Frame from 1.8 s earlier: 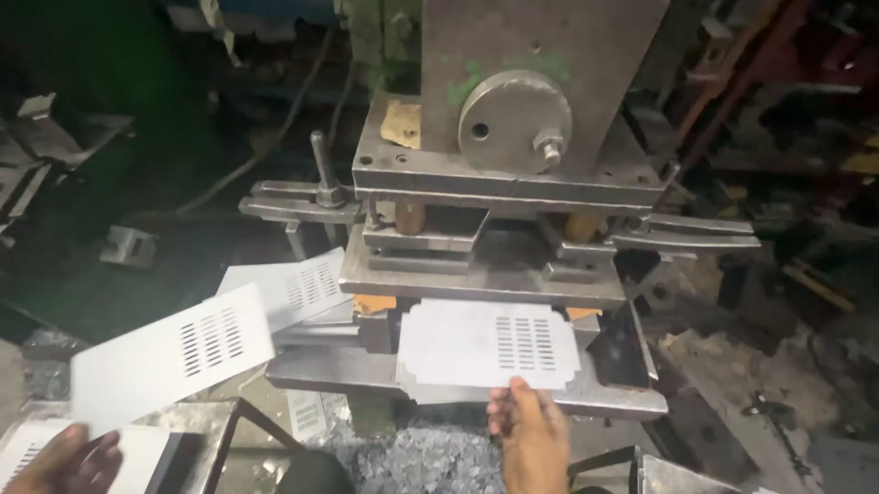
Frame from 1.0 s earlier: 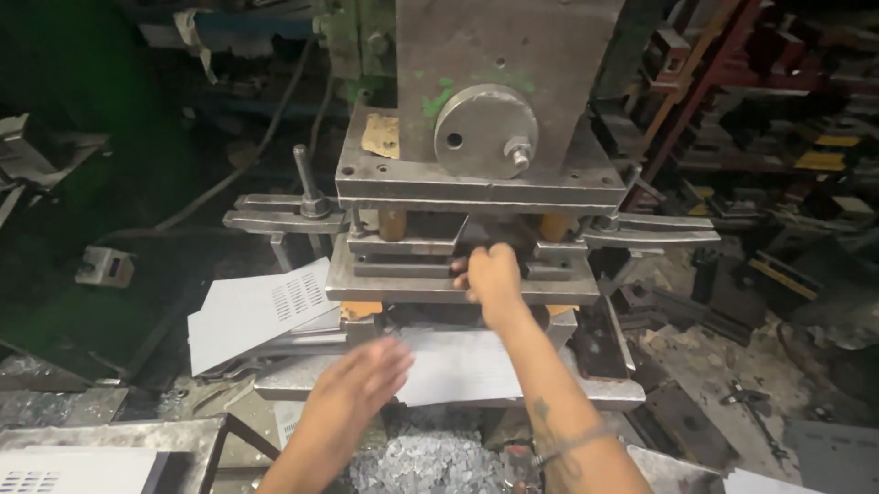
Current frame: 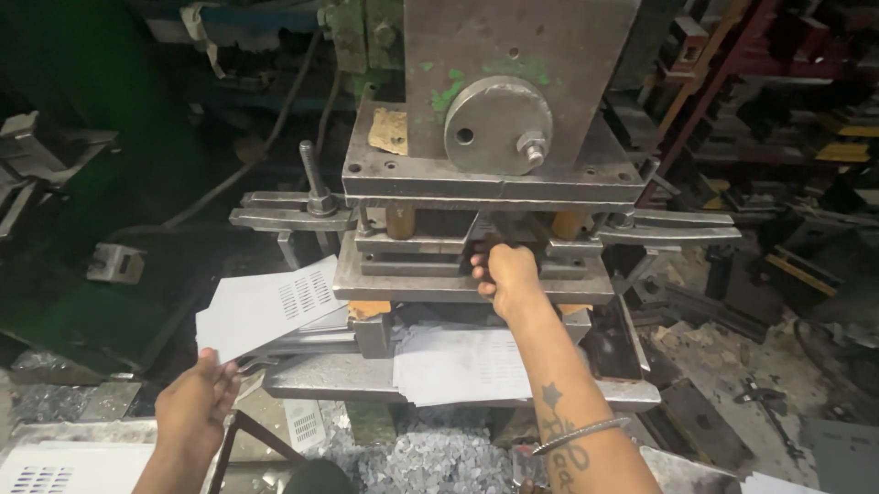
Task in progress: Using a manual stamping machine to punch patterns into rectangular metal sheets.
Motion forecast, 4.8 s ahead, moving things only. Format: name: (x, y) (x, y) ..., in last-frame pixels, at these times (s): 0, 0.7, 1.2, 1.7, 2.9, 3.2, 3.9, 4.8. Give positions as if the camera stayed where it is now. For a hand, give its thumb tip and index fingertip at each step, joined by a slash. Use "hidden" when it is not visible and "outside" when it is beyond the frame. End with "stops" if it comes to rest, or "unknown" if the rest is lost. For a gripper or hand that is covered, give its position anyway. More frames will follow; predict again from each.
slotted metal sheet: (497, 233) (496, 239) (465, 366) (464, 367) (464, 367) (464, 367) hidden hidden
slotted metal sheet: (268, 310) (176, 381) (288, 349) (503, 247) (498, 234) (497, 241) (477, 352) (460, 372)
slotted metal sheet: hidden (265, 320) (265, 320) (265, 320) (261, 326) (235, 361) (236, 376) (497, 240)
left hand: (206, 355)/(220, 363) (101, 455)/(118, 449) (179, 410)/(203, 407) (386, 308)/(406, 310) (192, 391)/(201, 390) (152, 423)/(164, 423) (136, 442)/(154, 438) (307, 378)/(329, 373)
right hand: (494, 258)/(483, 248) (499, 255)/(492, 252) (496, 411)/(475, 426) (489, 259)/(468, 270) (497, 249)/(483, 249) (501, 260)/(486, 248) (513, 389)/(504, 391) (499, 253)/(483, 251)

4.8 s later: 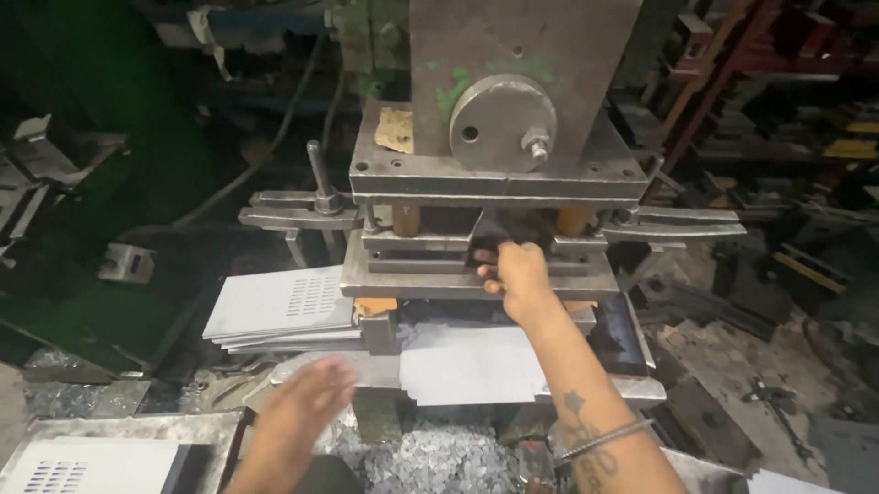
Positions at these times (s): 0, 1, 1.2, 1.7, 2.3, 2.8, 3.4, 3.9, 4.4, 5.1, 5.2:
slotted metal sheet: (500, 231) (497, 229) (494, 236) (486, 286) (466, 362) (466, 362) (466, 362) (466, 362) (466, 362) hidden hidden
slotted metal sheet: (277, 302) (262, 302) (238, 314) (200, 364) (462, 304) (502, 228) (499, 226) (494, 231) (499, 228) (467, 362) (467, 362)
slotted metal sheet: hidden hidden (291, 295) (291, 295) (291, 295) (291, 295) (291, 295) (254, 302) (218, 345) (443, 300) (473, 283)
left hand: (314, 366)/(336, 363) (184, 330)/(191, 332) (161, 357)/(166, 358) (110, 431)/(124, 429) (366, 328)/(381, 324) (324, 370)/(341, 366) (188, 327)/(194, 343) (168, 360)/(180, 356) (137, 406)/(153, 408) (348, 333)/(359, 329) (392, 306)/(407, 306)
right hand: (501, 245)/(486, 244) (498, 248)/(484, 241) (499, 249)/(485, 240) (525, 310)/(514, 315) (496, 371)/(479, 368) (494, 236)/(479, 239) (494, 249)/(482, 242) (493, 248)/(477, 242) (502, 238)/(492, 239) (489, 378)/(468, 383) (493, 345)/(475, 334)

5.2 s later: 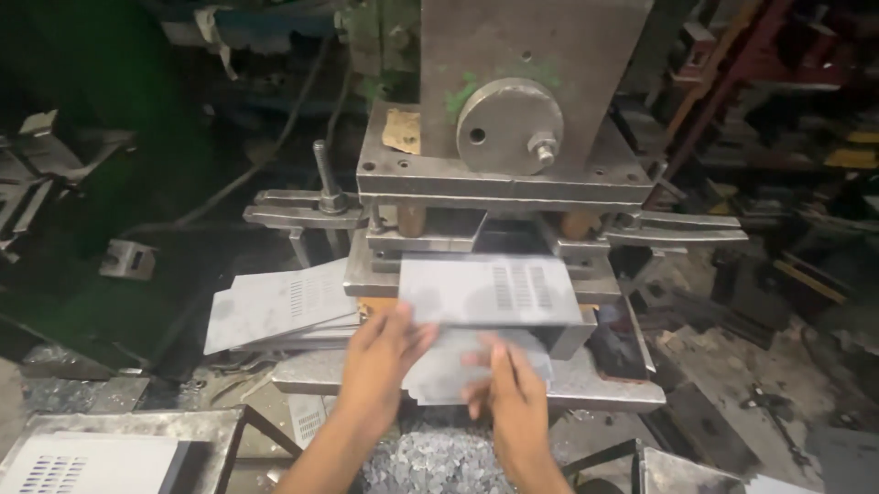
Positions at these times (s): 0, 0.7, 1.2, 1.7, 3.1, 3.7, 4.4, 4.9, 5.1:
slotted metal sheet: (488, 290) (511, 231) (514, 229) (513, 239) (479, 369) stops
slotted metal sheet: (280, 306) (280, 306) (290, 302) (260, 319) (522, 247) (510, 232) (512, 240) (495, 252) (493, 321)
slotted metal sheet: hidden hidden hidden (279, 318) (279, 318) (279, 318) (273, 323) (231, 358) (215, 367)
left hand: (401, 310)/(415, 310) (236, 430)/(257, 431) (212, 344)/(220, 345) (177, 381)/(185, 376) (409, 286)/(433, 291) (229, 403)/(249, 397) (194, 383)/(200, 382) (162, 426)/(170, 427) (137, 435)/(145, 431)
right hand: (501, 351)/(482, 340) (510, 253)/(500, 249) (506, 254)/(501, 249) (507, 258)/(502, 253) (503, 274)/(486, 274) (505, 252)/(493, 244) (508, 257)/(497, 245) (515, 259)/(511, 265) (530, 358)/(518, 363)

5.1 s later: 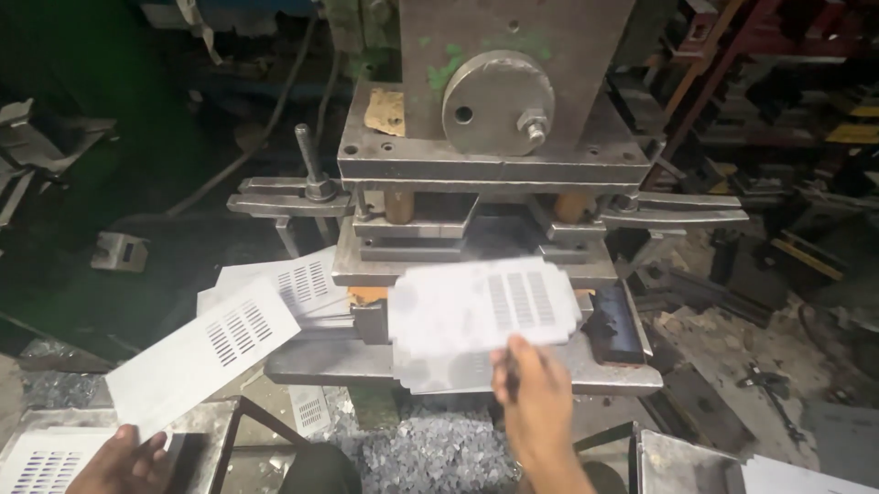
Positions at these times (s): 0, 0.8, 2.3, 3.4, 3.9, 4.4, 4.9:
slotted metal sheet: (481, 306) (466, 353) (466, 353) hidden hidden hidden hidden
slotted metal sheet: (203, 357) (509, 225) (500, 225) (462, 353) stops
slotted metal sheet: (288, 284) (288, 284) (229, 332) (479, 276) (503, 219) stops
left hand: (127, 426)/(136, 422) (395, 296)/(413, 292) (150, 391)/(158, 395) (390, 288)/(404, 286) (316, 397)/(324, 394) (170, 365)/(205, 371) (187, 357)/(199, 360)
right hand: (520, 342)/(508, 348) (485, 234)/(470, 242) (497, 239)/(483, 229) (490, 321)/(472, 311) (506, 227)/(491, 230) (495, 231)/(484, 232) (496, 236)/(484, 229)

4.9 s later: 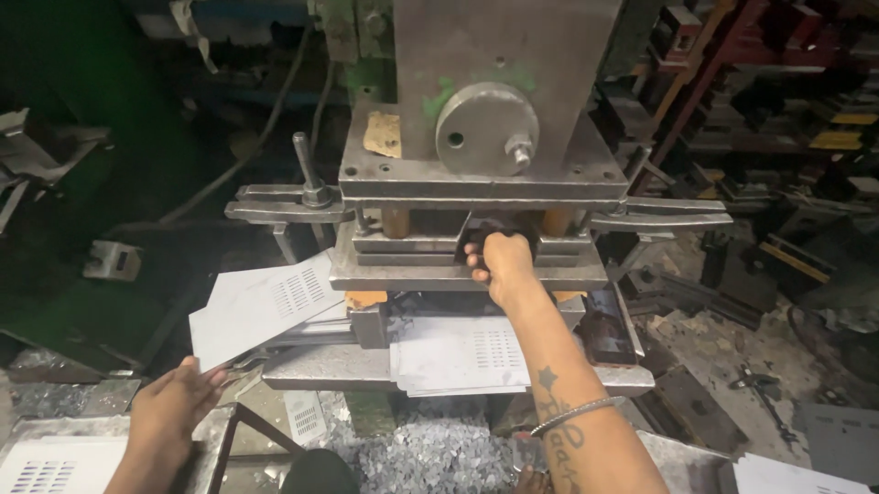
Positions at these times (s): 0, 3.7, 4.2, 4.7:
slotted metal sheet: (264, 310) (478, 338) (461, 353) (461, 353)
slotted metal sheet: hidden (269, 311) (269, 311) (228, 317)
right hand: (490, 244)/(479, 237) (510, 371)/(500, 373) (500, 387)/(484, 400) (488, 392)/(472, 401)

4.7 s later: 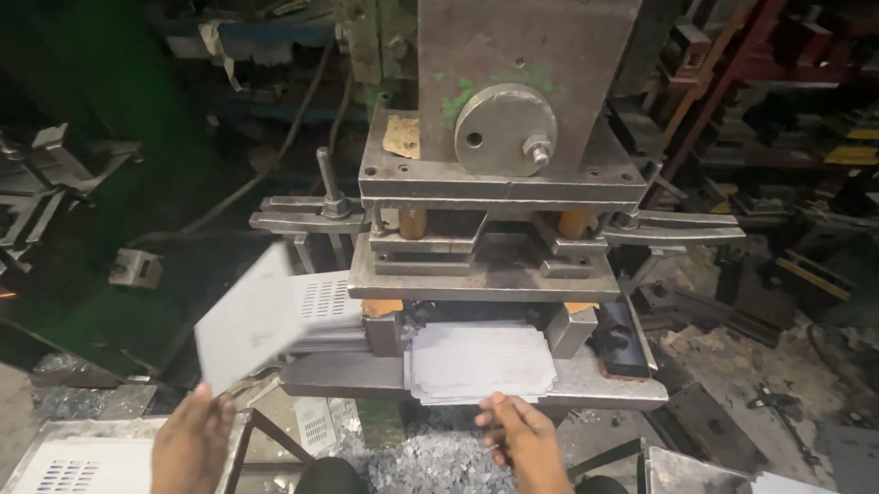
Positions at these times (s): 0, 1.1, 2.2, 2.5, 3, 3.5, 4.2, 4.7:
slotted metal sheet: (251, 321) (506, 231) (507, 236) (489, 281) (485, 348) stops
slotted metal sheet: (316, 299) (316, 299) (267, 319) (227, 364) (411, 318) (511, 230) (510, 231) (507, 237)
slotted metal sheet: hidden hidden hidden (302, 296) (302, 296) (302, 296) (302, 296) (276, 309)
left hand: (208, 390)/(222, 386) (217, 355)/(223, 351) (194, 368)/(200, 367) (145, 422)/(160, 420) (300, 361)/(318, 351) (387, 339)/(403, 330) (219, 338)/(224, 348) (194, 365)/(200, 362)
right hand: (500, 399)/(484, 408) (502, 251)/(494, 244) (505, 252)/(495, 242) (518, 301)/(513, 304) (493, 387)/(481, 395) (499, 246)/(486, 252) (502, 255)/(491, 250) (503, 256)/(489, 249)

